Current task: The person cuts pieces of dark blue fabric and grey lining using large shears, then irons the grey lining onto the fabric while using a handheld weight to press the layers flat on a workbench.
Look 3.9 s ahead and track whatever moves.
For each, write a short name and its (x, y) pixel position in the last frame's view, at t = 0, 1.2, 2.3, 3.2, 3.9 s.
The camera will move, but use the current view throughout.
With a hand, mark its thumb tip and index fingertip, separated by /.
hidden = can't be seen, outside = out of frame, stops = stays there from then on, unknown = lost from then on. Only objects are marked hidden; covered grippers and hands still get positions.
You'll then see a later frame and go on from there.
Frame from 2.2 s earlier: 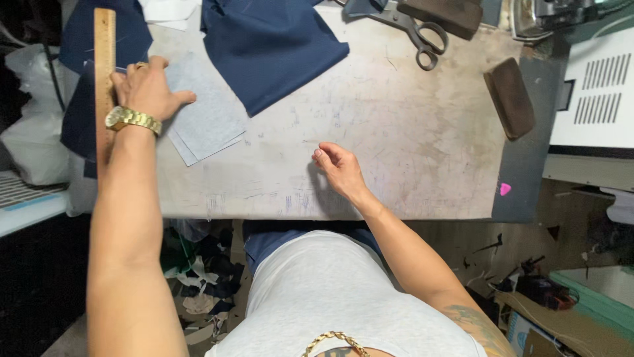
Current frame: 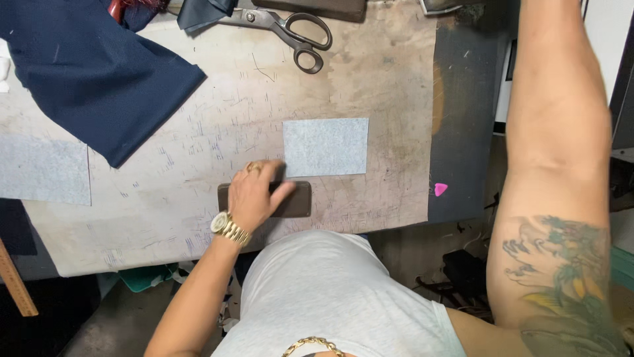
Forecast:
dark brown rectangular weight: (265, 199) (219, 221) (217, 204) (234, 209) (286, 187)
steam iron: (448, 5) (311, 211) (296, 143) (321, 140) (312, 137)
left hand: (290, 189)/(283, 168) (297, 210)/(300, 189) (291, 203)/(290, 188) (269, 224)/(267, 192) (288, 204)/(295, 180)
right hand: outside (331, 156)/(352, 152) (297, 138)/(329, 134) (299, 123)/(333, 121) (304, 122)/(336, 119)

